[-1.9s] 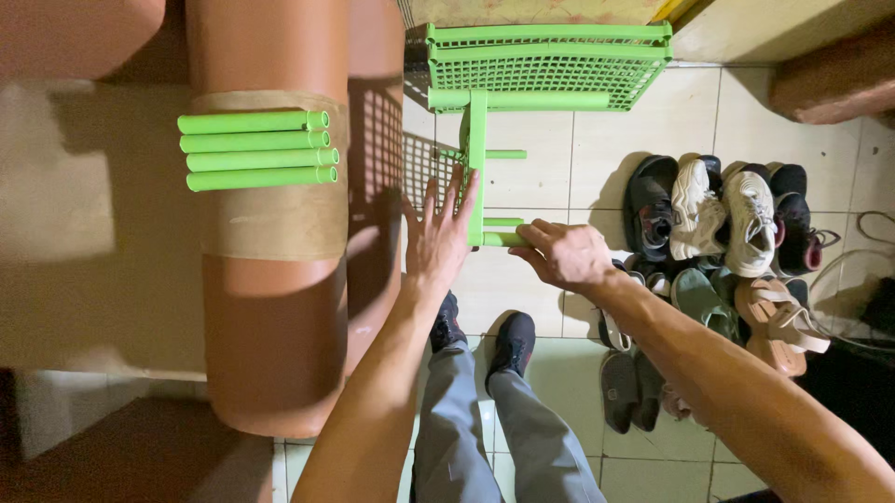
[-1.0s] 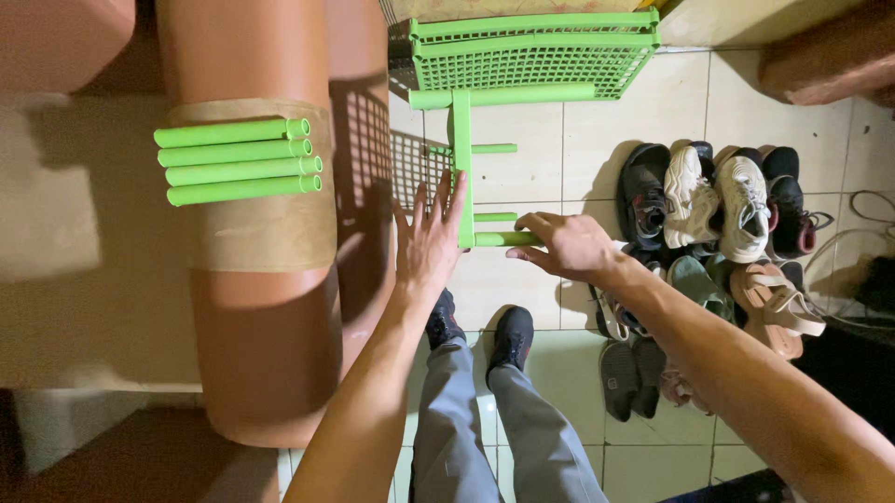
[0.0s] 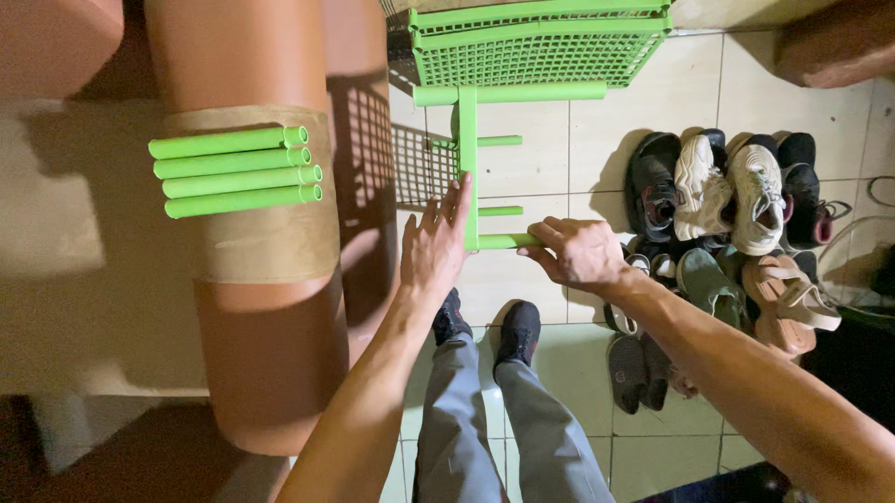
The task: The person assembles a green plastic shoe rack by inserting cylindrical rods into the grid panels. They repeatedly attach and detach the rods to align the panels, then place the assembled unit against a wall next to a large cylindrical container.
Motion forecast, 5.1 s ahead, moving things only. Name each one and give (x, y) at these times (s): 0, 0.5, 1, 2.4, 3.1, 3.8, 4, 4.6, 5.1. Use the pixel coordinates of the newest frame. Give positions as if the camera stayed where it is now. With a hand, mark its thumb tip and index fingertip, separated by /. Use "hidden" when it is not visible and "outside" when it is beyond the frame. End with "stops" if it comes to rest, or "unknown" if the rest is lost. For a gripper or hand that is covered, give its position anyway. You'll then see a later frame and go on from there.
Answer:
green grid panel with corner rods: (467, 170) (465, 172) (459, 173) (500, 179) (516, 182) (563, 181) (562, 184) (527, 167) (523, 162)
green plastic rod: (523, 240) (518, 240) (520, 234) (527, 273) (524, 288) (488, 306) (448, 252) hidden hidden
left hand: (455, 240)/(463, 178) (448, 231)/(459, 176) (449, 236)/(455, 174) (482, 183)/(462, 107) (474, 186)/(442, 115) (493, 237)/(465, 201) (514, 236)/(503, 194) (475, 203)/(477, 166) (467, 202)/(467, 166)
right hand: (520, 253)/(535, 236) (514, 240)/(537, 253) (499, 196)/(506, 190) (524, 187)/(539, 140) (520, 191)/(541, 148) (536, 199)/(574, 151) (530, 201)/(567, 158) (497, 177)/(525, 148) (488, 172)/(519, 143)

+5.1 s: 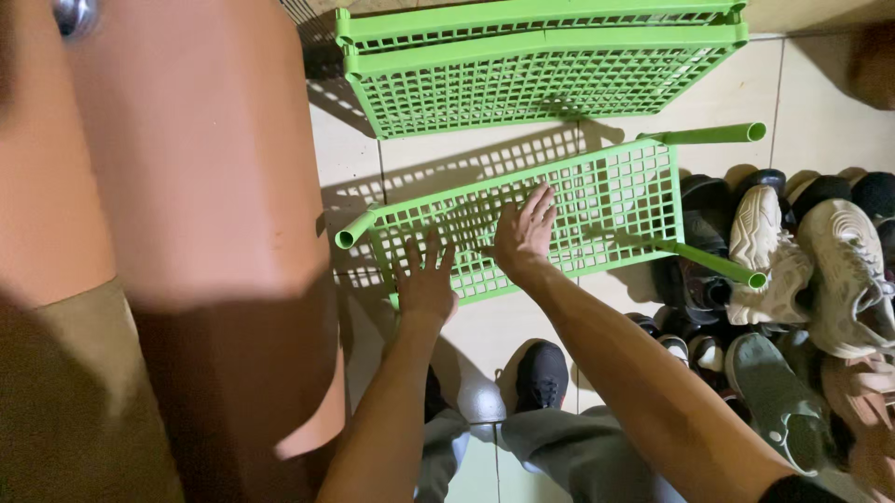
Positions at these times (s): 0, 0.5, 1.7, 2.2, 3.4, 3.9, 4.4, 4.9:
green grid panel with corner rods: (529, 224) (529, 219) (518, 250) stops
green grid panel: (538, 84) (538, 84) (539, 71) (595, 84) outside outside outside (744, 488)
left hand: (453, 293)/(451, 242) (449, 294)/(448, 242) (479, 203)/(474, 147) (438, 221)/(428, 159) (545, 328)/(534, 292) (555, 332)/(536, 291) (533, 336)/(514, 294) (530, 343)/(512, 298)
right hand: (481, 249)/(522, 207) (480, 253)/(509, 197) (568, 70)/(569, 55) (588, 81)/(587, 79) (676, 342)/(686, 289) (655, 377)/(649, 319) (645, 394)/(633, 318) (637, 399)/(613, 319)

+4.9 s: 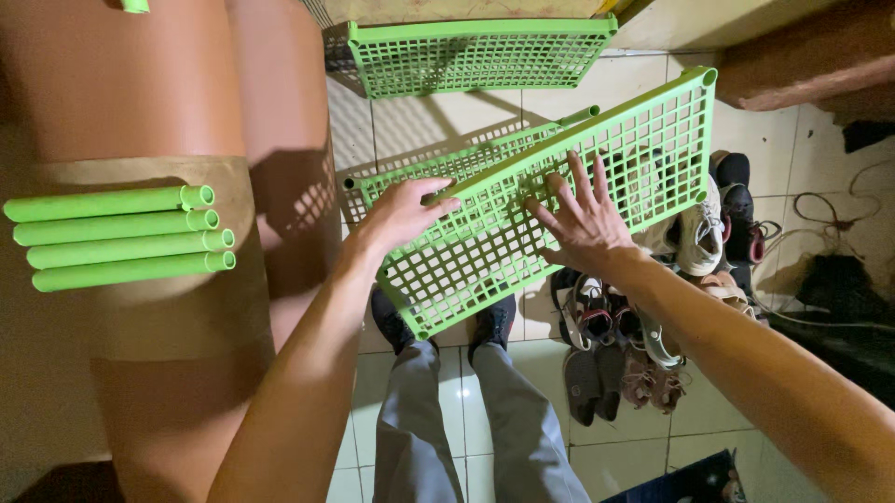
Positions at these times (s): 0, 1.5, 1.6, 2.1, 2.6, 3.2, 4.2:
green grid panel: (548, 204) (501, 186) (500, 185) (502, 184) (508, 183) (507, 176) (497, 178)
left hand: (459, 205)/(450, 180) (388, 247)/(360, 210) (389, 248)/(360, 210) (390, 256)/(359, 211) (387, 261)/(361, 212) (382, 304)/(367, 261) (430, 266)/(397, 209)
right hand: (540, 260)/(524, 198) (488, 233)/(478, 173) (488, 233)/(478, 173) (491, 232)/(478, 174) (494, 234)/(478, 169) (491, 227)/(477, 166) (488, 231)/(471, 169)

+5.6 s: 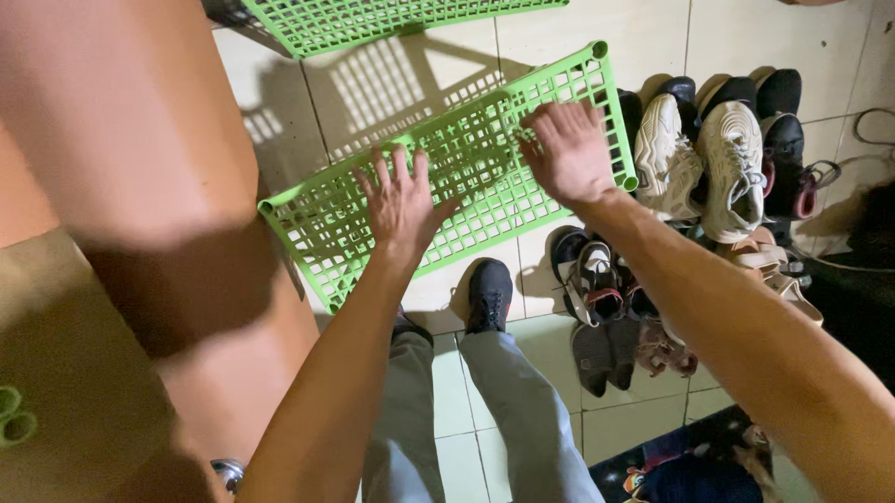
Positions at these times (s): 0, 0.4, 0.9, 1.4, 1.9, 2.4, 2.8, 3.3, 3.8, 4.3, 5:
green grid panel: (454, 175) (441, 183) (444, 167) (447, 173) (445, 172) (443, 179) (442, 180) (439, 178) (441, 177) (433, 176) (446, 193)
left hand: (458, 207)/(415, 150) (487, 115)/(524, 59) (537, 124)/(546, 38) (531, 110)/(547, 54) (534, 105)/(547, 54) (533, 111)/(542, 61) (536, 127)/(541, 59) (573, 232)/(592, 184) (571, 222)/(588, 180) (553, 205)/(584, 180) (520, 160)/(587, 63)
right hand: (518, 138)/(529, 126) (595, 75)/(591, 44) (575, 66)/(568, 41) (566, 82)/(556, 53) (565, 78)/(557, 54) (566, 82)/(557, 61) (604, 123)/(598, 105) (610, 207)/(610, 169) (601, 195)/(604, 168) (604, 199)/(604, 169) (600, 214)/(594, 110)

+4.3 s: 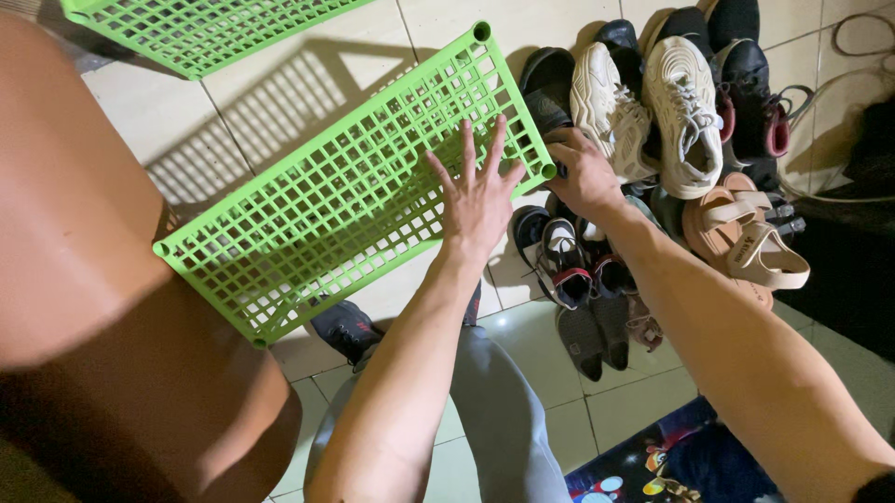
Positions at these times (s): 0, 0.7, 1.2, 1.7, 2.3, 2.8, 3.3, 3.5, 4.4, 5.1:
green grid panel: (361, 187) (372, 205) (369, 206) (372, 196) (385, 200) (380, 212) (383, 207) (379, 204) (394, 205) (399, 203)
left hand: (493, 195)/(521, 163) (447, 156)/(493, 39) (427, 121)/(494, 52) (427, 176)/(431, 99) (300, 335)/(248, 255) (294, 346)/(270, 251) (300, 342)/(274, 250) (280, 292)/(273, 245) (297, 309)/(277, 273) (311, 323)/(264, 291)
right hand: (545, 179)/(538, 148) (537, 199)/(507, 91) (546, 207)/(503, 104) (553, 193)/(514, 96) (396, 293)/(332, 209) (385, 303)/(318, 220) (384, 295)/(326, 215) (378, 291)/(324, 214) (340, 316)/(308, 249) (363, 313)/(314, 248)

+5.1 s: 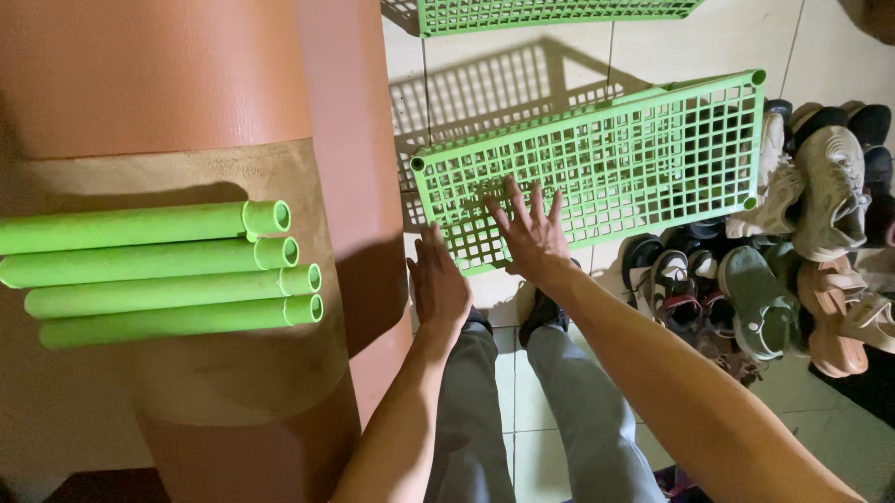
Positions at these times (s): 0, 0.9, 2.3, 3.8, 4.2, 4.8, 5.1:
green grid panel with corner rods: (545, 184) (460, 205) (570, 203) (482, 273) (465, 319) stops
green grid panel: (594, 173) (656, 210) (840, 203) (719, 262) (648, 263) stops
green plastic rod: hidden hidden (679, 340) (616, 391) (561, 468) stops
green plastic rod: (140, 226) (140, 226) (140, 226) (140, 226) (140, 226) (119, 229) (182, 173)
left hand: (455, 269)/(429, 223) (517, 281)/(483, 245) (525, 246)/(530, 160) (642, 226)/(583, 139) (485, 381)/(424, 325) (268, 283)/(114, 210) (254, 198)/(206, 102)
right hand: (506, 273)/(488, 197) (564, 305)/(557, 203) (720, 225)/(789, 117) (442, 214)/(454, 179) (303, 208)/(323, 177) (254, 204)/(284, 195) (363, 157)/(387, 130)

